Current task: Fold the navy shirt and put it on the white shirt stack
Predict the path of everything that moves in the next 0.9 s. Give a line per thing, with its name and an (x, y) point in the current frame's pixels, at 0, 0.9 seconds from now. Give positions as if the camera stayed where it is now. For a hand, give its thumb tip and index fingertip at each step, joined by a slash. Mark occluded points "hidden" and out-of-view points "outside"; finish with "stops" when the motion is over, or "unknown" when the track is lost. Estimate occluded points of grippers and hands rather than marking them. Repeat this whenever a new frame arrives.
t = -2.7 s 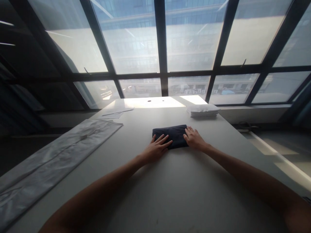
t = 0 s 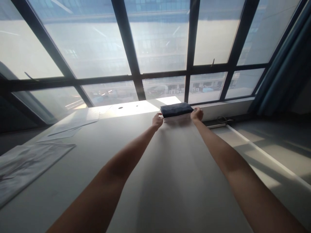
left hand: (164, 119)/(163, 115) (138, 148)/(142, 146)
right hand: (194, 112)/(193, 108) (172, 136)/(171, 134)

